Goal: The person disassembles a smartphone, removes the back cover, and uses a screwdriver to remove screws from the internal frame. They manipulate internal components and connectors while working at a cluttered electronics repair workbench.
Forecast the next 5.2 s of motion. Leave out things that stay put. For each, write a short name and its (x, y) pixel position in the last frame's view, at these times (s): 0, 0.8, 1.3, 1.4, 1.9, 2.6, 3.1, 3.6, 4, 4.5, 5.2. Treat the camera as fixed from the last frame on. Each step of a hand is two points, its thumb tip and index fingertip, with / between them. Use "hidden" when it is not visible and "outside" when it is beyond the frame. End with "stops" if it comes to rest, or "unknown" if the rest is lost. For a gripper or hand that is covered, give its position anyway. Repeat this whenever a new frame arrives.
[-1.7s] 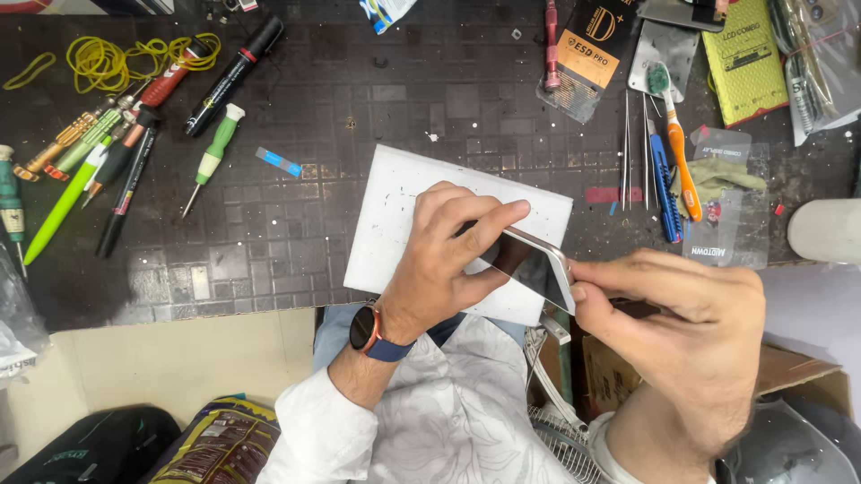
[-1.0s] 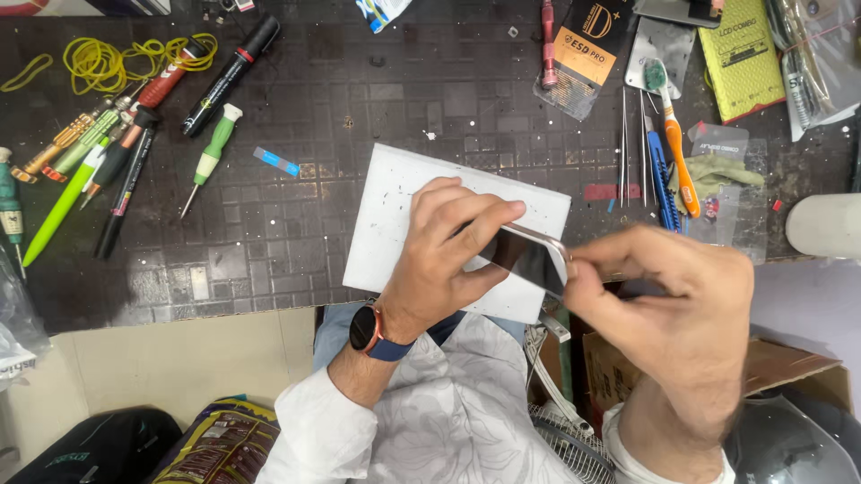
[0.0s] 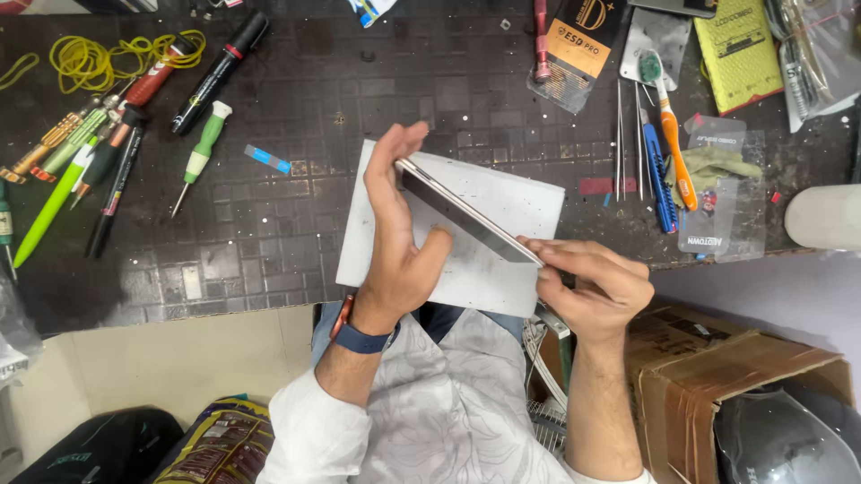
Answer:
smartphone body with screen and internal frame: (467, 218) (469, 222) (461, 226) (460, 223) (451, 219) (447, 220) (441, 221) (446, 249) (442, 250) (428, 245) (426, 247)
left hand: (446, 219)/(401, 132) (460, 207)/(420, 151) (454, 212)/(418, 151) (453, 207)/(418, 148) (429, 199)/(417, 154) (424, 209)/(416, 159) (417, 211)/(402, 152) (404, 221)/(397, 208) (408, 223)/(395, 201) (388, 207)/(380, 190) (389, 194)/(384, 180)
right hand: (544, 259)/(546, 246) (540, 272)/(538, 247) (532, 277)/(524, 254) (530, 276)/(519, 250) (510, 261)/(490, 222) (493, 243)/(491, 224) (495, 241)/(495, 223) (517, 211)/(517, 199) (510, 217)/(515, 200) (483, 255)/(485, 227) (466, 266)/(475, 219)

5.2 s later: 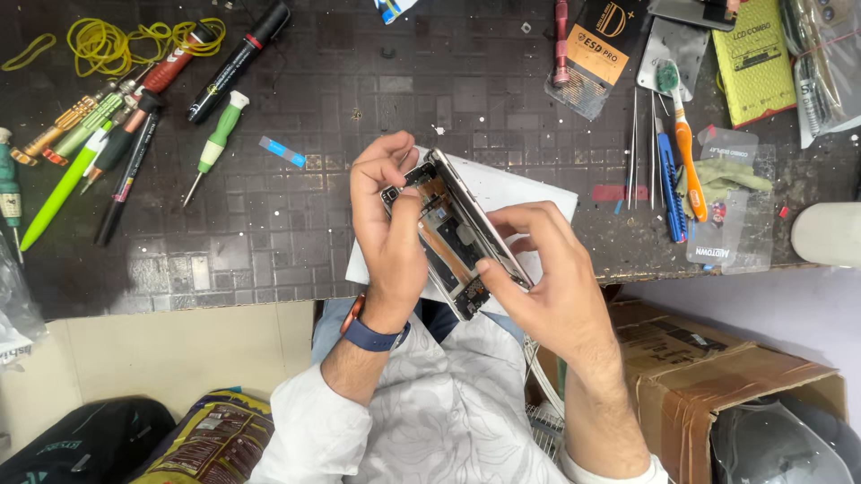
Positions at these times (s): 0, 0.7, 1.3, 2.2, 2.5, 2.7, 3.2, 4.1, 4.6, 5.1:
smartphone body with screen and internal frame: (444, 245) (441, 242) (413, 220) (449, 224) (443, 217) (443, 217) (459, 213) (454, 219) stops
rose-gold phone back cover: (480, 219) (446, 233) (415, 214) (449, 220) (443, 214) (443, 214) (460, 210) (458, 212) (459, 210) (461, 195)
white rectangular work pad: (461, 230) (461, 230) (446, 228) (434, 224) (435, 224) (440, 219) (455, 223) (450, 224) stops
left hand: (408, 191)/(404, 176) (403, 186)/(377, 153) (347, 217)/(322, 221) (388, 256)/(370, 206) (315, 254)/(319, 212) (347, 253)/(336, 226) (408, 264)/(382, 182) (415, 266)/(385, 193) (416, 259)/(381, 189) (406, 229)/(380, 182)
right hand: (483, 266)/(494, 219) (449, 324)/(507, 234) (468, 290)/(490, 252) (541, 266)/(529, 228) (536, 281)/(551, 243) (499, 298)/(536, 244) (536, 267)/(552, 229) (514, 267)/(552, 210) (515, 246)/(538, 198) (532, 213)/(540, 184)

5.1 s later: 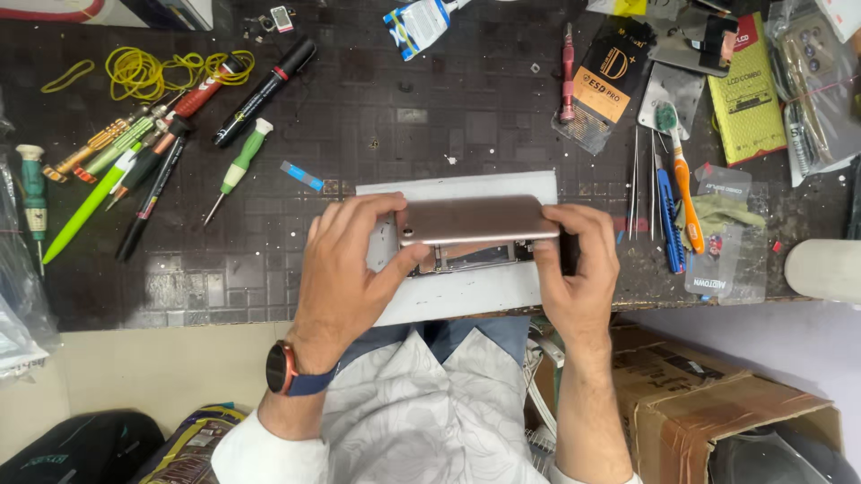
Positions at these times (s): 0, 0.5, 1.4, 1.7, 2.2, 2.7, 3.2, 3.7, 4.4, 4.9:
rose-gold phone back cover: (478, 221) (479, 198) (466, 162) stops
left hand: (425, 251)/(401, 205) (423, 207)/(406, 193) (406, 195)/(391, 168) (407, 195)/(392, 164) stops
right hand: (542, 239)/(550, 212) (555, 236)/(563, 208) (566, 195)/(582, 156) (564, 172)/(582, 132) (463, 223)/(447, 216) (453, 234)/(440, 220) (450, 248)/(437, 217) (450, 255)/(435, 220) (447, 246)/(432, 223) (448, 258)/(429, 225)

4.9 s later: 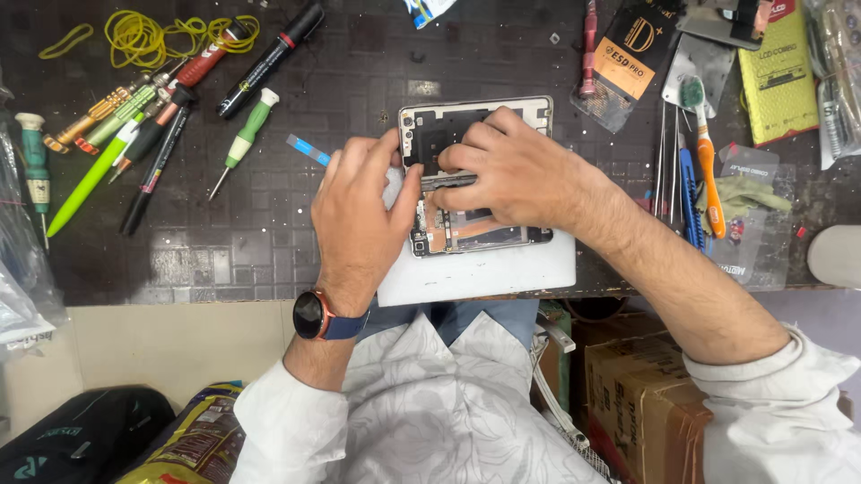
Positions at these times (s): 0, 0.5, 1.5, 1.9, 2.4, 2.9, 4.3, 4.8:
blue utility knife: (690, 196) (690, 196) (690, 196) (690, 196) (699, 199) (769, 231) (486, 242) (477, 235)
right hand: (459, 238)/(441, 204) (456, 207)/(441, 197) (461, 232)/(442, 197) (531, 195)/(514, 169) (689, 241)/(716, 241) (794, 260)/(808, 254) (488, 258)/(501, 259) (471, 253)/(486, 253)

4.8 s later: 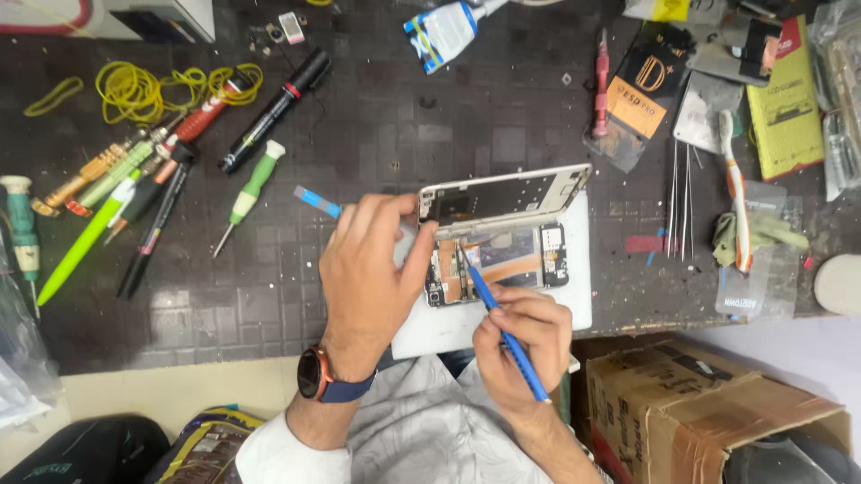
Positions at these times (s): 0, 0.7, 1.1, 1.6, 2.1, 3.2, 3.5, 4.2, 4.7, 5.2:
rose-gold phone back cover: (502, 196) (501, 199) (503, 199) (505, 201) (494, 193) (461, 170) (446, 139) stops
blue utility knife: (506, 329) (467, 339) (451, 338) (444, 336) (483, 359) (672, 281) (657, 275) (665, 252) (662, 250) (659, 248)
pink-red precision screwdriver: (601, 86) (601, 86) (601, 86) (601, 86) (601, 86) (601, 86) (601, 86) (601, 86) (603, 82) (606, 67)
black and orange ESD Pro packet: (635, 106) (635, 106) (635, 106) (635, 106) (635, 106) (635, 106) (635, 106) (635, 106) (635, 106) (651, 88)
left hand: (434, 228)/(418, 209) (433, 230)/(419, 211) (434, 229)/(419, 210) (434, 230)/(419, 211) (427, 228)/(410, 209) (393, 182)/(356, 158) (385, 181)/(345, 155) (443, 264)/(430, 233) (467, 318)/(435, 236) (460, 324)/(438, 247)
right hand: (485, 312)/(501, 314) (453, 322)/(460, 325) (437, 340)/(439, 330) (439, 353)/(424, 335) (460, 354)/(463, 365) (673, 299)/(698, 296) (660, 302)/(691, 299) (653, 280)/(678, 284) (604, 137)/(628, 109) (601, 128)/(624, 112)

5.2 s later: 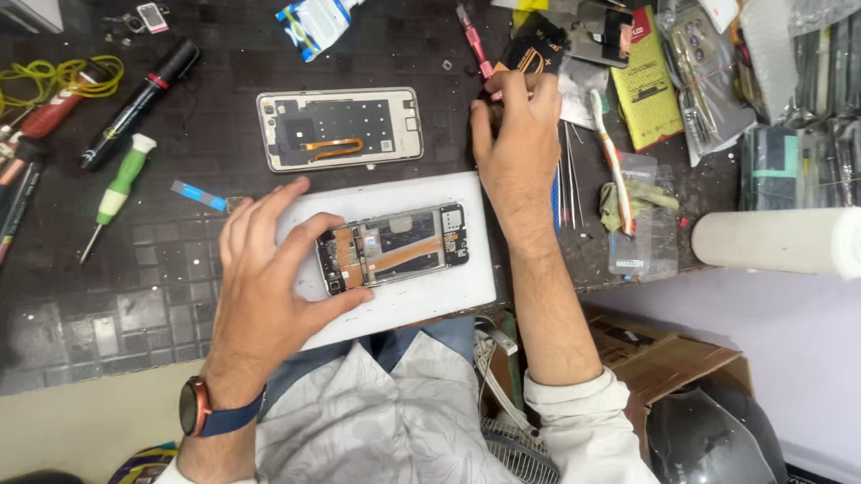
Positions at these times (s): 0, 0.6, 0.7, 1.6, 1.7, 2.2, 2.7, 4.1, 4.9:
smartphone body with screen and internal frame: (394, 249) (386, 246) (386, 247) (391, 276) (394, 285) (400, 323) (428, 369) (407, 246) (411, 263)
black and orange ESD Pro packet: (519, 67) (505, 88) stops
left hand: (370, 300)/(336, 226) (363, 297)/(328, 221) (361, 297)/(328, 221) (395, 308)/(379, 292) (387, 311)/(386, 295) (358, 323)/(385, 310) (382, 370)/(401, 354) (301, 282)/(310, 235) (303, 264)/(318, 224)
right hand: (481, 106)/(497, 88) (406, 259)/(409, 183) (397, 285)/(390, 203) (432, 306)/(440, 264) (436, 310)/(441, 275) (470, 324)/(448, 316) (494, 387)/(478, 366) (443, 223)/(416, 215) (424, 227)/(423, 220)

